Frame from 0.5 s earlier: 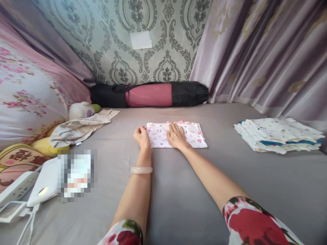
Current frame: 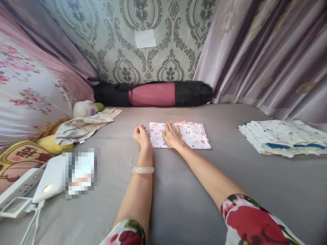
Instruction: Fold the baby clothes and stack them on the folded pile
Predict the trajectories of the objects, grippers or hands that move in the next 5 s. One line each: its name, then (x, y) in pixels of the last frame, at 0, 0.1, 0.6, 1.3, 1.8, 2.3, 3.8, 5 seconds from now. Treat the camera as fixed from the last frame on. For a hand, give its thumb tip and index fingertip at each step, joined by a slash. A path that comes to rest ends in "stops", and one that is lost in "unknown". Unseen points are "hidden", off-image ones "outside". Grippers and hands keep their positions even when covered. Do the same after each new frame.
left hand: (141, 127)/(143, 126) (141, 127)/(143, 126) (137, 127)/(139, 126) (135, 128)/(136, 127) (134, 128)/(136, 127) (135, 128)/(137, 127) (170, 134)/(169, 129) (164, 131)/(164, 127)
right hand: (164, 131)/(166, 124) (162, 131)/(164, 124) (158, 130)/(161, 124) (153, 130)/(155, 125) (148, 131)/(149, 125) (149, 136)/(150, 129) (173, 132)/(174, 126) (190, 128)/(193, 125)

